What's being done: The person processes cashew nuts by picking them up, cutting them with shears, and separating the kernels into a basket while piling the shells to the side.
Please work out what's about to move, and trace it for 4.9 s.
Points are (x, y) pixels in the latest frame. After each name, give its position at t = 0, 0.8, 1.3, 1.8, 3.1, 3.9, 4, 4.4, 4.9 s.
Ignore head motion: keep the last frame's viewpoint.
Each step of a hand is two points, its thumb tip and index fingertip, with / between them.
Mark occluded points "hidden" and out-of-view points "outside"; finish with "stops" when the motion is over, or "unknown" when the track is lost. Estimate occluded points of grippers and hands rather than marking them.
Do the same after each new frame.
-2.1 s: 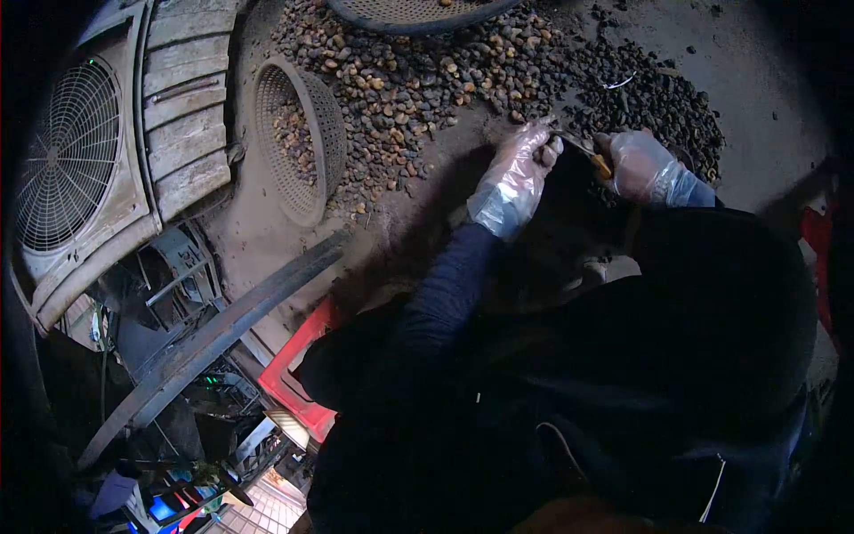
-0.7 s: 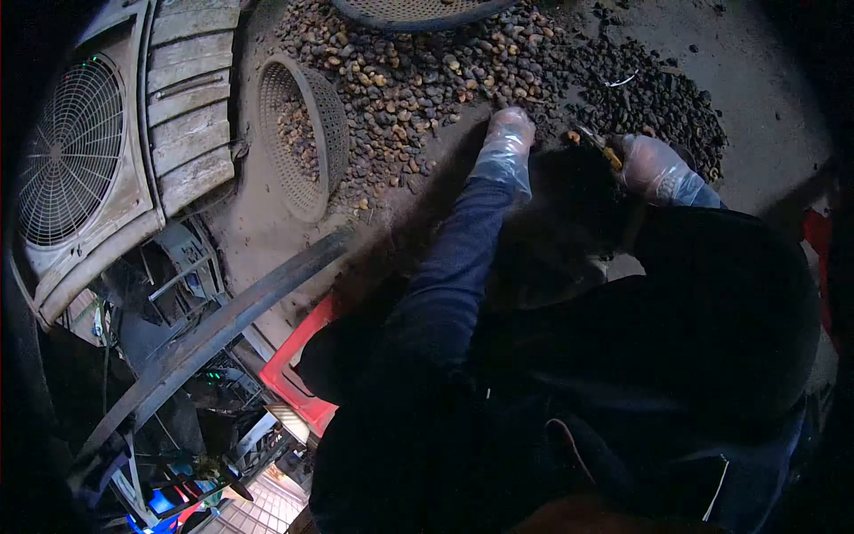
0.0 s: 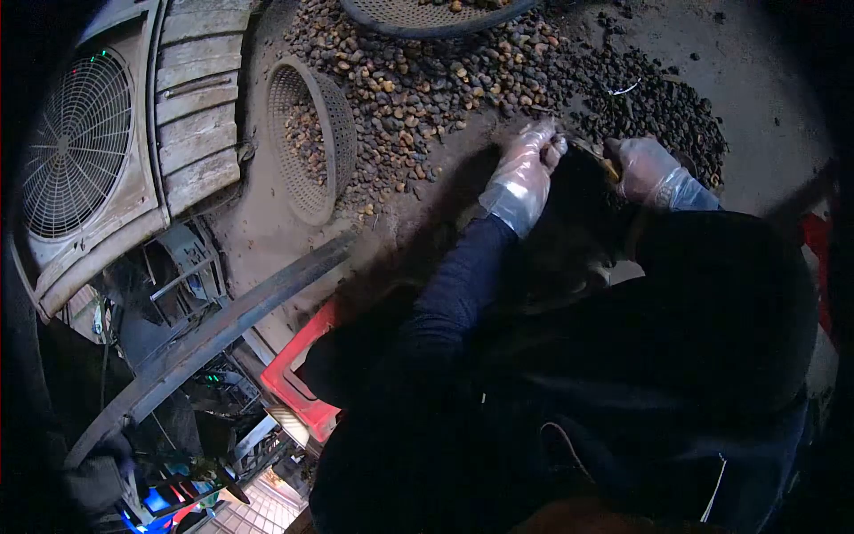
yellow-handled cutting tool: (600, 159) (604, 155) (621, 140) (631, 137) (607, 149) (603, 150) (604, 150) (598, 157) (603, 162)
left hand: (549, 128)/(550, 127) (519, 129)/(525, 125) (515, 155)/(510, 140) (467, 62)/(472, 55) (518, 124)/(513, 114) (512, 103)/(511, 104) (517, 105)/(519, 108) (553, 127)/(555, 128) (558, 137)/(561, 139)
right hand: (620, 177)/(613, 150) (625, 178)/(616, 157) (627, 165)/(631, 145) (633, 164)/(640, 146) (621, 169)/(622, 151) (614, 175)/(617, 154) (617, 173)/(619, 153) (609, 171)/(610, 150) (618, 180)/(618, 165)

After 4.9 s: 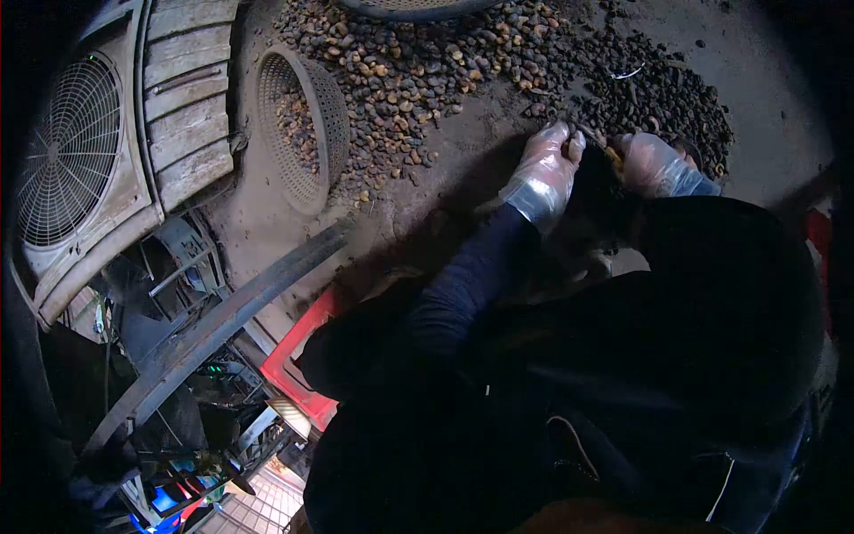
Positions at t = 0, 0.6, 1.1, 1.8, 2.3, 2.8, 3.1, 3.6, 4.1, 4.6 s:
yellow-handled cutting tool: (606, 148) (615, 146) (607, 143) (611, 142) (618, 139) (622, 139) (622, 138) (619, 136) (616, 139) (599, 155)
left hand: (559, 121)/(563, 123) (541, 105)/(536, 96) (553, 106)/(554, 110) (546, 106)/(557, 114) (527, 84)/(518, 80) (532, 80)/(533, 80) (540, 91)/(537, 90) (409, 14)/(420, 1) (517, 98)/(517, 88) (558, 144)/(568, 118)

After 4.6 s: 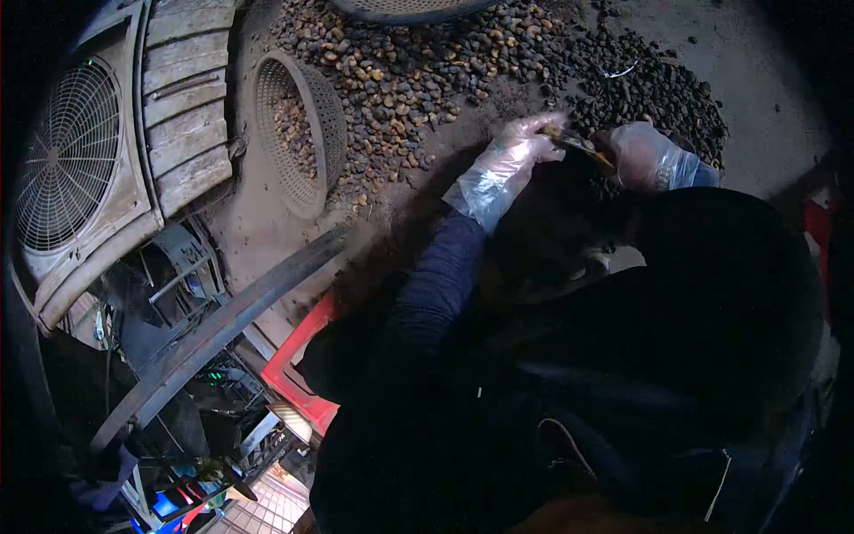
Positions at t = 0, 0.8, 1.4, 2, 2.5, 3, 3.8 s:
yellow-handled cutting tool: (594, 154) (604, 148) (613, 143) (606, 145) (596, 156) (601, 163) (615, 150)
handful of cashew nuts: (550, 131) (477, 98) (445, 118) (514, 120) (549, 143) (562, 150) hidden
left hand: (553, 143)/(562, 117) (491, 95)/(486, 90) (434, 96)/(449, 97) (512, 93)/(518, 91) (550, 124)/(554, 118) (568, 130)/(570, 127) (456, 116)/(448, 115)

